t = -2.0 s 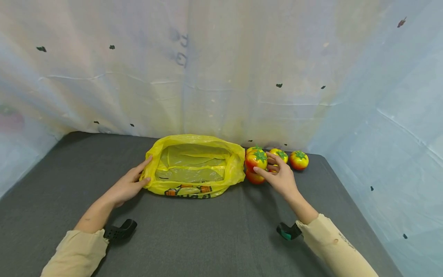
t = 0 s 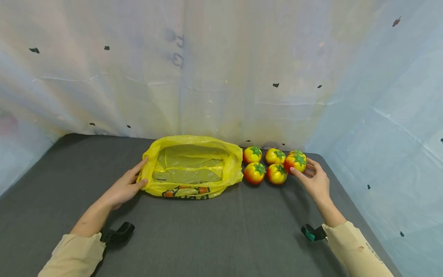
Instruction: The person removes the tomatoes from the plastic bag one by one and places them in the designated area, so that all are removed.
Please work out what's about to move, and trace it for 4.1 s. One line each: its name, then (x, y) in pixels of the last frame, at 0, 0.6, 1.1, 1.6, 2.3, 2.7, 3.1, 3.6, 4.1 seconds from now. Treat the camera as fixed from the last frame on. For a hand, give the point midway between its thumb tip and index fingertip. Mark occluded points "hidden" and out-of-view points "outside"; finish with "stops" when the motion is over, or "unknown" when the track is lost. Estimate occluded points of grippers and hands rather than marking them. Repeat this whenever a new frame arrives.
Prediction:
red-yellow tomato with green stem: (296, 162) (299, 169) (299, 172) stops
right hand: (299, 163) (302, 168) (301, 171) (301, 175) (303, 172) (301, 164) (295, 161) (285, 160) (274, 161)

